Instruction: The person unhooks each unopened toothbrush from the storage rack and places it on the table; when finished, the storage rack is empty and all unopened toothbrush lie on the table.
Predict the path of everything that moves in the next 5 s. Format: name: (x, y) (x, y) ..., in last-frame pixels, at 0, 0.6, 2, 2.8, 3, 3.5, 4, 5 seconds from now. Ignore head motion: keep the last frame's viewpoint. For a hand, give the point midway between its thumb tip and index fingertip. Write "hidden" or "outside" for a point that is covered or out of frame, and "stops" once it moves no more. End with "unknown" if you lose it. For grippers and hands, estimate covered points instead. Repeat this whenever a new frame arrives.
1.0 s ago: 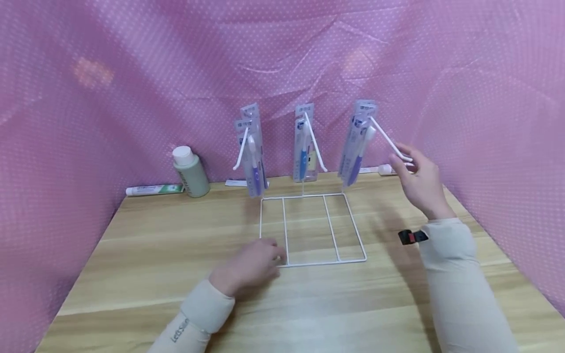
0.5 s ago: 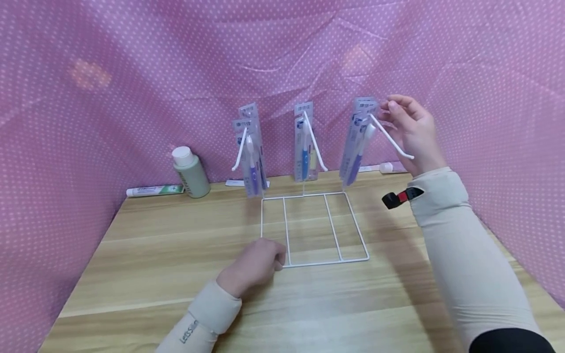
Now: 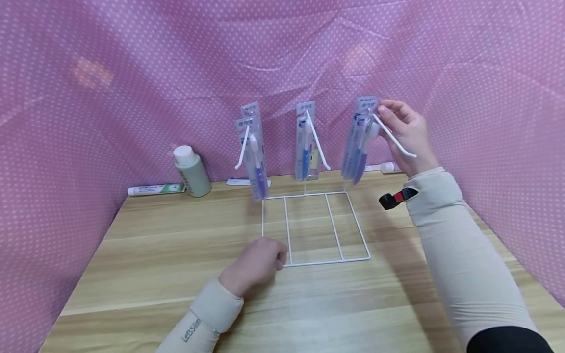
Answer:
packaged purple toothbrush: (363, 149) (365, 157) (406, 202) (394, 211) (389, 220) (387, 226) (383, 231) (383, 231)
right hand: (374, 107) (377, 122) (430, 157) (384, 173) (379, 182) (375, 192) (377, 165) (375, 100)

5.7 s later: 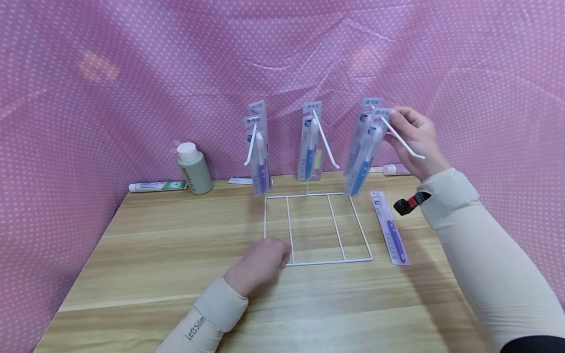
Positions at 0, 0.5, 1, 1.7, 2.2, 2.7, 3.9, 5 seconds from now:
packaged blue toothbrush: (367, 153) (384, 179) (399, 200) (440, 200) (429, 203) (409, 220) (401, 223) (401, 223)
packaged blue toothbrush: (358, 132) (358, 132) (358, 132) (358, 132) (358, 132) (358, 132) (358, 132) (369, 153)
right hand: (385, 115) (401, 135) (414, 151) (452, 142) (421, 158) (397, 185) (381, 125) (376, 115)

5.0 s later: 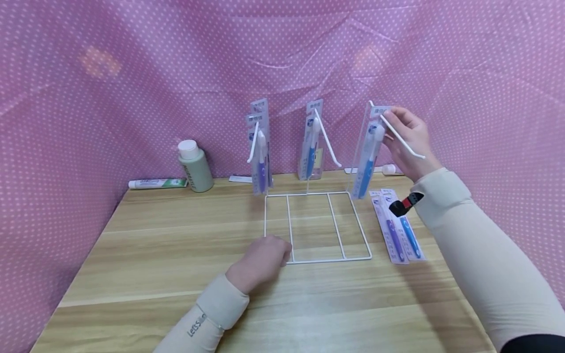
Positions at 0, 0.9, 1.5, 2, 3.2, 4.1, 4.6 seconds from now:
packaged blue toothbrush: (371, 153) (412, 204) (447, 202) (428, 204) hidden hidden hidden
right hand: (378, 115) (418, 155) (443, 152) (424, 166) unknown

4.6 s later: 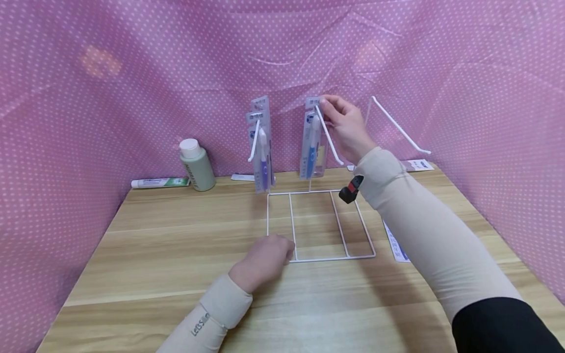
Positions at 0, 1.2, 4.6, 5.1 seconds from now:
packaged blue toothbrush: (312, 138) (326, 187) (437, 220) (437, 220)
right hand: (315, 102) (329, 149) (423, 183) (381, 186)

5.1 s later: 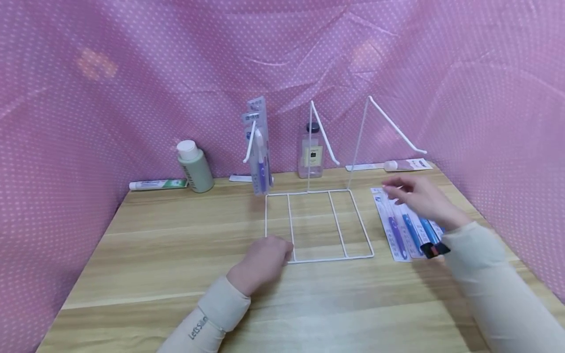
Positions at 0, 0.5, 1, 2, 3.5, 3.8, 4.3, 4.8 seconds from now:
packaged purple toothbrush: (257, 154) (257, 154) (257, 154) (256, 152) (245, 195) (228, 194) (220, 207) (229, 228)
left hand: (275, 259) (276, 258) (280, 250) (242, 119) (230, 153) (213, 143) (212, 162) (226, 191)
right hand: (379, 186) (358, 249) stops

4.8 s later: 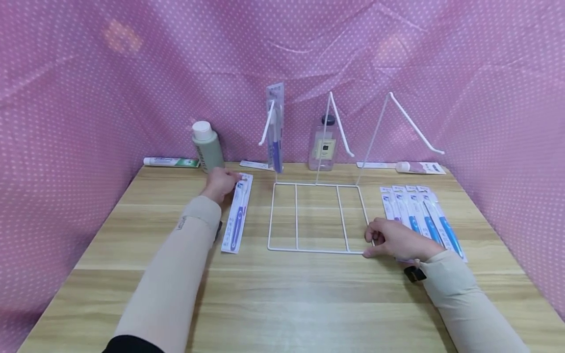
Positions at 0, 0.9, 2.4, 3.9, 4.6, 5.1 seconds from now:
packaged purple toothbrush: (275, 132) (275, 132) (268, 162) (216, 194) (217, 213) (220, 217)
left hand: (236, 177) (253, 93) (257, 118) (213, 145) (217, 175) (220, 181)

